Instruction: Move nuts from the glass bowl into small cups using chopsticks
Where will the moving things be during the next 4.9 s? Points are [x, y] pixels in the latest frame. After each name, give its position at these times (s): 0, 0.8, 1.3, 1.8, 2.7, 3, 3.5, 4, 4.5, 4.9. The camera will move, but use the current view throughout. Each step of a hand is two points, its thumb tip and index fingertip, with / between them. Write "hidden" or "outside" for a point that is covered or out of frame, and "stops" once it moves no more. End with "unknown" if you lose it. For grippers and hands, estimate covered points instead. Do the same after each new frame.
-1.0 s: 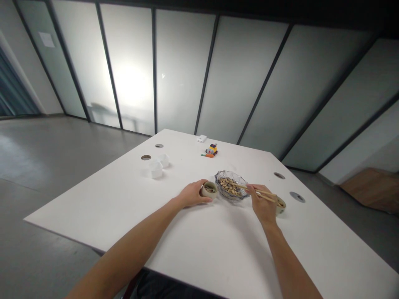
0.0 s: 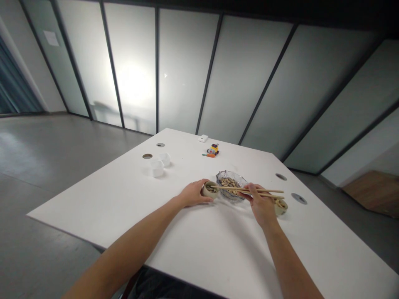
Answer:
pair of wooden chopsticks: [248, 191] [254, 193] [255, 192] [263, 190] [262, 191] [254, 192] [253, 193] [261, 189] [250, 189] [265, 190]
right hand: [250, 183]/[246, 189] [248, 186]/[245, 189] [250, 186]/[248, 190] [264, 182]/[258, 186] [257, 183]/[255, 187] [247, 187]/[246, 190] [247, 188]/[244, 191] [261, 182]/[257, 186] [254, 184]/[249, 188] [261, 181]/[260, 184]

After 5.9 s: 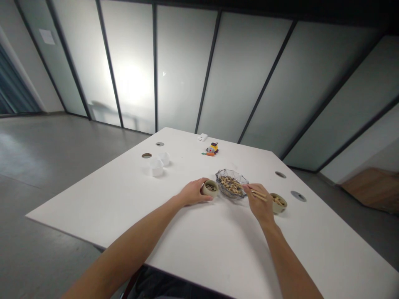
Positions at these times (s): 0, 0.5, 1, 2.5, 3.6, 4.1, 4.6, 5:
pair of wooden chopsticks: [251, 190] [257, 189] [261, 186] [257, 188] [253, 190] [259, 187] [263, 186] [258, 188]
right hand: [245, 186]/[242, 188] [252, 183]/[250, 187] [262, 180]/[259, 184] [253, 184]/[251, 189] [248, 185]/[246, 189] [257, 181]/[254, 187] [265, 180]/[263, 183] [261, 182]/[258, 184]

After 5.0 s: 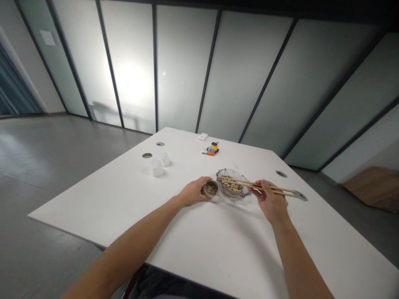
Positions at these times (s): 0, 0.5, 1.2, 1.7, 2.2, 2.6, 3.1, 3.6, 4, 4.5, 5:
pair of wooden chopsticks: [259, 187] [252, 188] [258, 189] [252, 189] [261, 186] [257, 186] [263, 187] [256, 191] [261, 186] [250, 186] [256, 189]
right hand: [262, 181]/[259, 184] [254, 183]/[252, 185] [253, 182]/[251, 185] [246, 184]/[244, 186] [261, 182]/[258, 184] [261, 182]/[257, 185] [261, 180]/[258, 183] [250, 185]/[247, 188] [261, 180]/[256, 183] [256, 180]/[251, 185] [251, 184]/[247, 187]

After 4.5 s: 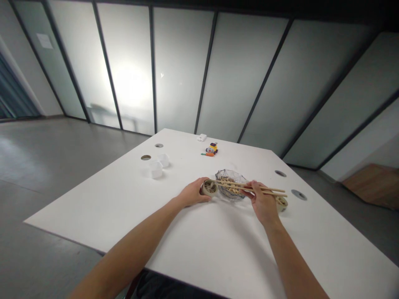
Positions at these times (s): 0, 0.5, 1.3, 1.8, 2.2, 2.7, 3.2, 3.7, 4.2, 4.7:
pair of wooden chopsticks: [249, 187] [255, 189] [257, 190] [253, 191] [259, 189] [246, 187] [257, 188] [249, 192] [253, 190] [254, 191]
right hand: [254, 181]/[250, 185] [250, 185]/[246, 187] [254, 184]/[249, 188] [249, 185]/[246, 189] [258, 182]/[253, 186] [252, 182]/[248, 185] [255, 181]/[251, 184] [244, 187]/[240, 187] [248, 185]/[244, 188] [249, 184]/[245, 187]

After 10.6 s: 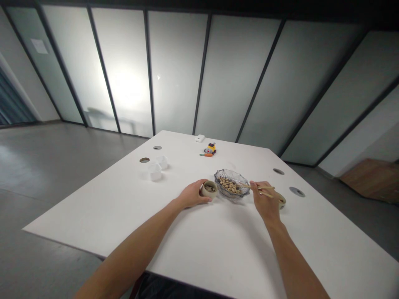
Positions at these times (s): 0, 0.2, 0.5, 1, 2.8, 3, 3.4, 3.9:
pair of wooden chopsticks: [258, 188] [256, 189] [255, 190] [263, 185] [263, 186] [249, 186] [259, 187] [252, 191]
right hand: [251, 183]/[249, 188] [250, 184]/[248, 188] [248, 184]/[247, 188] [261, 178]/[257, 183] [262, 178]/[256, 183] [252, 180]/[247, 184] [255, 179]/[253, 184] [245, 184]/[243, 186]

